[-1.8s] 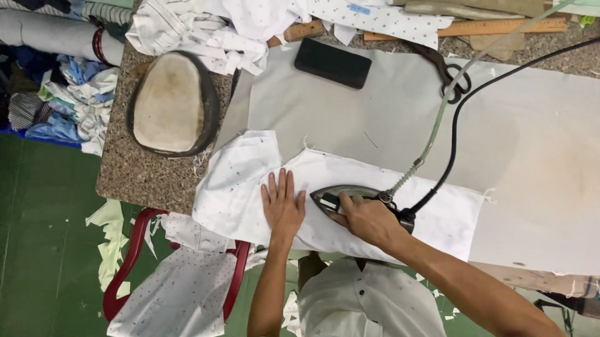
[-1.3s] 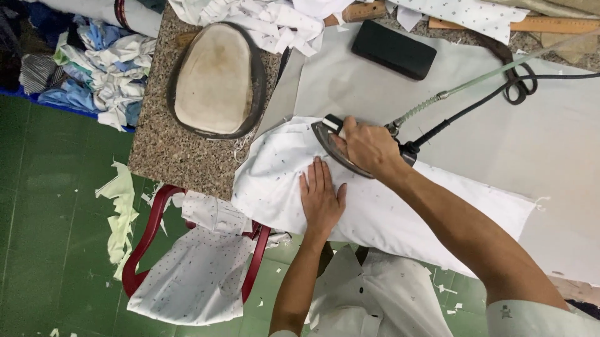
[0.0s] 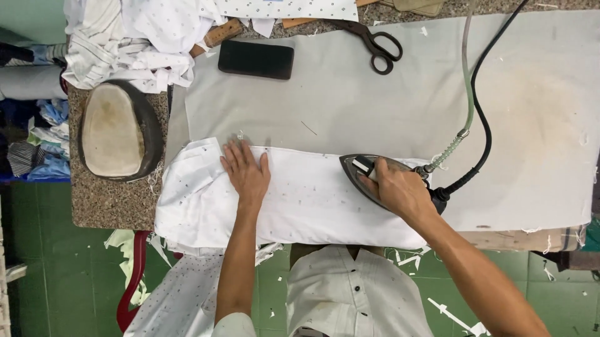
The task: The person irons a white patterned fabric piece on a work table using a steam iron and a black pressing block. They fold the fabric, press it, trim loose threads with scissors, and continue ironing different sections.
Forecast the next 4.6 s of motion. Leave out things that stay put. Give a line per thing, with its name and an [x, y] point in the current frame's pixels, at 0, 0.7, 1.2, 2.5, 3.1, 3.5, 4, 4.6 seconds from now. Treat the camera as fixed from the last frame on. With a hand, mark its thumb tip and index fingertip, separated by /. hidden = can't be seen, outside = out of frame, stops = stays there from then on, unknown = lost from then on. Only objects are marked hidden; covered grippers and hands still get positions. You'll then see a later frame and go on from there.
steam iron: [386, 183] [387, 184] [382, 183] [250, 170] [259, 179] [254, 164] [261, 162] [250, 139]
black pressing block: [256, 60] [257, 66] [269, 136] [235, 205] [230, 208] [229, 208] [248, 203] [273, 194]
left hand: [265, 155]/[243, 141] [272, 92]/[259, 60] [274, 159]/[257, 132] [248, 211]/[223, 203] [242, 211]/[217, 207] [242, 211]/[217, 207] [257, 214]/[239, 201] [286, 205]/[272, 180]
right hand: [364, 180]/[382, 172] [363, 184]/[378, 170] [364, 186]/[371, 166] [228, 172]/[239, 159] [239, 187]/[247, 168] [232, 169]/[245, 152] [238, 167]/[252, 149] [228, 151]/[238, 137]

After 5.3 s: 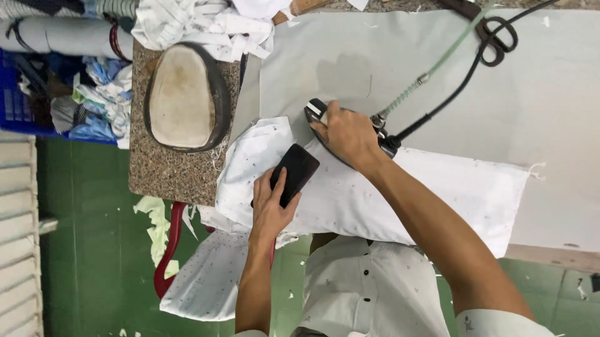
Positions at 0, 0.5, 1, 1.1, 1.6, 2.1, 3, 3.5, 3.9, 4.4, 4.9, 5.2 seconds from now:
steam iron: [343, 135] [422, 162] [468, 171] [475, 172] [491, 174] [416, 176] [387, 163] [506, 201] [529, 187] [548, 155] [591, 126] outside
black pressing block: [289, 174] [346, 139] [384, 146] [390, 147] [370, 148] [312, 168] [321, 169] [407, 161] [407, 164] [464, 172] [378, 93] [354, 76]
left hand: [298, 192]/[285, 166] [350, 156]/[369, 131] [391, 163]/[414, 137] [396, 165]/[419, 139] [384, 166]/[396, 142] [333, 177]/[312, 164] [337, 183]/[322, 167] [423, 183]/[431, 161] [420, 183]/[433, 164] [471, 192]/[494, 174] [376, 115]/[405, 96] [372, 175]/[355, 155]
right hand: [314, 125]/[335, 121] [414, 145]/[433, 149] [469, 152]/[488, 158] [480, 154]/[497, 160] [495, 159]/[513, 161] [398, 187]/[413, 173] [371, 156]/[389, 152] [521, 183]/[539, 192] [546, 167]/[567, 172] [565, 130]/[588, 134] outside [507, 101]/[502, 84]

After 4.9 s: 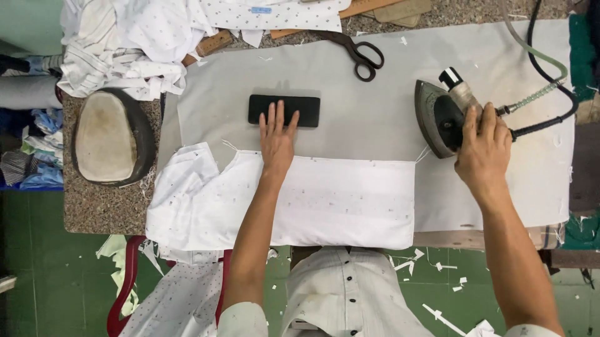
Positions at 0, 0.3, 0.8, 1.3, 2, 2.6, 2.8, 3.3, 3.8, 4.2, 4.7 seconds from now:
black pressing block: [284, 110] [259, 99] stops
large dark scissors: [353, 51] [353, 51] [340, 69] [296, 143] [284, 136] [283, 132] [285, 134] [332, 117] [375, 159] [374, 194] [365, 188]
white patterned fabric piece: [283, 201] [283, 201] [283, 201] [283, 201] [283, 201] [283, 201] [283, 201] [278, 197] [224, 194] stops
left hand: [279, 129]/[296, 110] [284, 182]/[263, 166] [269, 208]/[242, 200] [255, 174]/[237, 162] [255, 171]/[237, 160] [254, 171]/[236, 160] [255, 172]/[236, 160] [240, 179]/[224, 176] [173, 169]/[147, 156] [322, 180]/[309, 160] [314, 189]/[299, 169]
right hand: [469, 143]/[474, 109] [381, 106]/[372, 92] [344, 101]/[359, 75] [317, 159]/[311, 144] [304, 148]/[300, 140] [301, 139]/[301, 136] [304, 145]/[303, 135] [339, 148]/[344, 127] [379, 189]/[382, 180] [383, 216]/[387, 217] [371, 210]/[379, 211]

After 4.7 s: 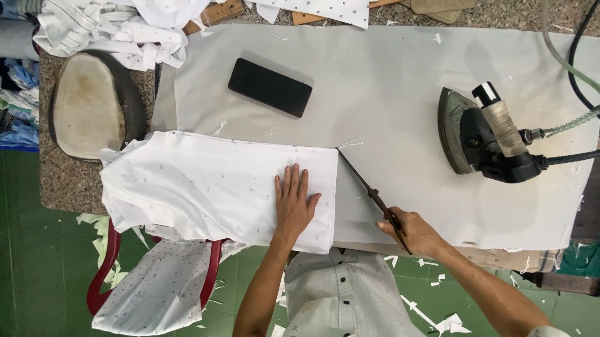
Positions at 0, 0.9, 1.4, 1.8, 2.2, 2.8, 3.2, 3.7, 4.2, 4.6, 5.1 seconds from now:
steam iron: [486, 136] [486, 136] [483, 135] [442, 193] [340, 239] [346, 206] [348, 203] [348, 201] [310, 188] [307, 160] [350, 173]
black pressing block: [270, 87] [270, 87] [270, 87] [270, 87] [270, 87] [270, 87] [275, 88] [260, 136] [204, 160] stops
large dark scissors: [376, 198] [356, 84] [356, 84] [356, 84] [356, 84] [356, 87] [365, 64] stops
left hand: [321, 194]/[307, 170] [432, 262]/[439, 233] [316, 201]/[308, 206] [328, 218]/[330, 205] [327, 184]/[342, 168] [360, 122]/[371, 97] [286, 117]/[294, 66] [253, 160]/[254, 128] [218, 169]/[197, 154] [220, 168]/[198, 155] [226, 170]/[204, 153]
right hand: [379, 223]/[385, 222] [469, 162]/[520, 139] [482, 118]/[487, 123] [441, 182]/[460, 181] [323, 234]/[346, 224] [336, 189]/[356, 197] [337, 186]/[356, 196] [335, 185]/[355, 193] [273, 197]/[291, 186] [272, 152]/[291, 152] [332, 161]/[351, 166]

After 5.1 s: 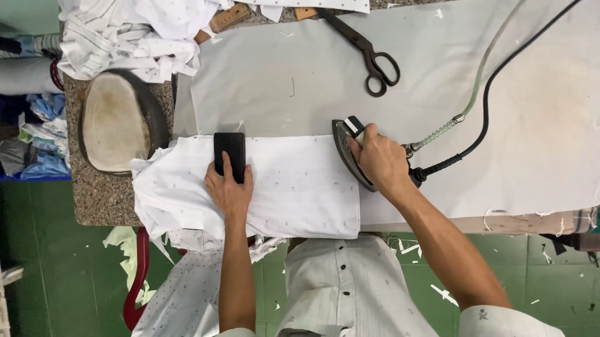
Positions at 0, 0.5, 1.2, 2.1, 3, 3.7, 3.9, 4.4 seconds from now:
steam iron: [367, 155] [405, 165] [514, 118] [522, 108] stops
black pressing block: [230, 157] [333, 178] [268, 67] stops
white patterned fabric piece: [249, 187] [249, 187] [249, 187] [249, 187] [221, 204] [365, 107] [357, 108] [390, 223]
left hand: [248, 166]/[225, 151] [336, 193]/[348, 176] [313, 145]/[303, 122] [276, 224]/[256, 212] [108, 245]/[98, 239] [302, 156]/[296, 133] [273, 153]/[255, 137] [253, 278]/[249, 273]
right hand: [350, 141]/[370, 144] [393, 152]/[413, 153] [518, 149]/[546, 112] [258, 163]/[253, 143] [299, 263]/[298, 245] [446, 193]/[444, 193] [443, 190]/[446, 193] [589, 297]/[572, 299]

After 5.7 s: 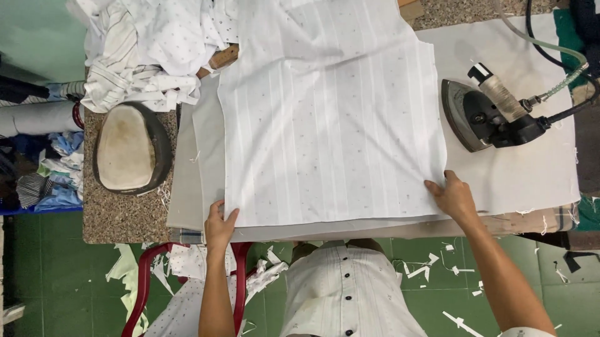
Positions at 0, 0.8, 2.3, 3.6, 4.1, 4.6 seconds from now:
steam iron: [487, 112] [487, 112] [406, 172] [337, 212] [374, 213] [316, 207]
left hand: [236, 208]/[223, 203] [259, 152]/[250, 137] [331, 173]/[313, 156] [246, 219]/[228, 208] stops
right hand: [428, 183]/[447, 177] [373, 137]/[377, 120] [395, 171]/[400, 149] [312, 230]/[321, 213] [352, 228]/[359, 210] [286, 224]/[297, 208]

